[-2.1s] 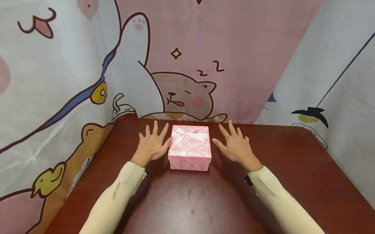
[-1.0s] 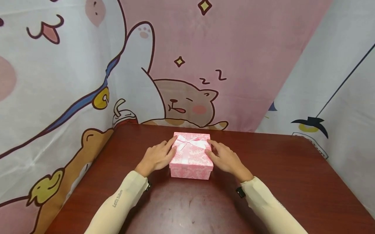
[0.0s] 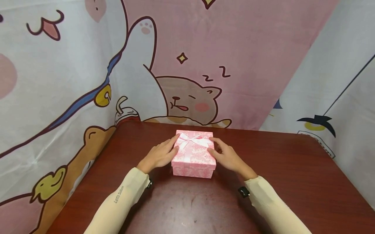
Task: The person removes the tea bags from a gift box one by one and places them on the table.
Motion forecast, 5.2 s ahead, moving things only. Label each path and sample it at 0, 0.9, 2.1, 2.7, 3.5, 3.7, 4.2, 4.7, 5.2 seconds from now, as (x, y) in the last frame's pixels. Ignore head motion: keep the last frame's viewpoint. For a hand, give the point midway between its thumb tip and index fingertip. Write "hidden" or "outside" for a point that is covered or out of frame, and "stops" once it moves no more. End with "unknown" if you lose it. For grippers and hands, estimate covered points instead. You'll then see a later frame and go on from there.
pink gift box lid with bow: (194, 148) (194, 146) (194, 140) (185, 140) (177, 140) (174, 140) (164, 141) (156, 140) (148, 139)
left hand: (183, 141) (183, 139) (182, 131) (173, 131) (165, 132) (162, 132) unknown
right hand: (212, 145) (212, 142) (213, 135) (205, 135) (197, 135) (194, 134) (184, 134) (176, 134) (168, 133)

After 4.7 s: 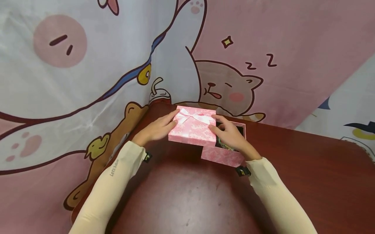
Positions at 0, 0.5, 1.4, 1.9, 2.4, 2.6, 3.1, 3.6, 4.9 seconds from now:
pink gift box lid with bow: (193, 125) (185, 123) (177, 126) (173, 129) (171, 131) (171, 132) (169, 134) (169, 136) (170, 141)
right hand: (214, 121) (206, 119) (197, 123) (193, 125) (191, 127) (190, 129) (188, 131) (188, 134) (188, 138)

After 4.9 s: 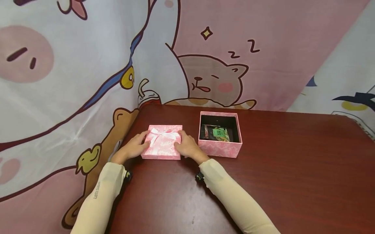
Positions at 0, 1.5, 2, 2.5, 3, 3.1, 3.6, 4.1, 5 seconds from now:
left hand: (153, 137) (160, 126) (167, 123) (177, 121) (190, 119) (193, 119) (204, 120) (208, 123) (209, 124)
right hand: (180, 137) (181, 129) (187, 125) (197, 122) (207, 124) (210, 123) (221, 123) (225, 123) (222, 127)

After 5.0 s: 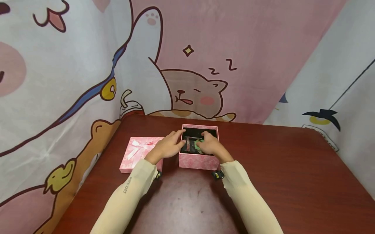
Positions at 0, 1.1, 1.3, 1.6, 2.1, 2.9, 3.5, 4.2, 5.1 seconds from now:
green tea bag packet: (196, 145) (196, 144) (196, 144) (196, 144) (195, 146) (194, 145) (194, 144) (195, 142) (201, 139)

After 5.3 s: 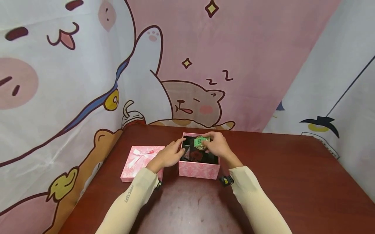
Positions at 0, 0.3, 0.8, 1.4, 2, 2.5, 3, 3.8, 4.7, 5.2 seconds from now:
green tea bag packet: (200, 144) (203, 144) (209, 145) (214, 144) (220, 145) (228, 145) (235, 145) (239, 148) (234, 154) (233, 155)
right hand: (206, 140) (208, 140) (214, 140) (219, 140) (225, 140) (232, 140) (238, 140) (243, 143) (240, 150) (237, 152)

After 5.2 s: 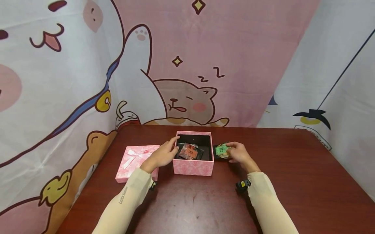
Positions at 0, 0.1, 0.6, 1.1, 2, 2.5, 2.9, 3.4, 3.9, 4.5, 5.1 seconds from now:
right hand: (231, 149) (231, 149) (230, 148) (231, 149) (232, 148) (227, 140) (221, 135) (208, 136) (201, 138) (198, 141) (198, 143)

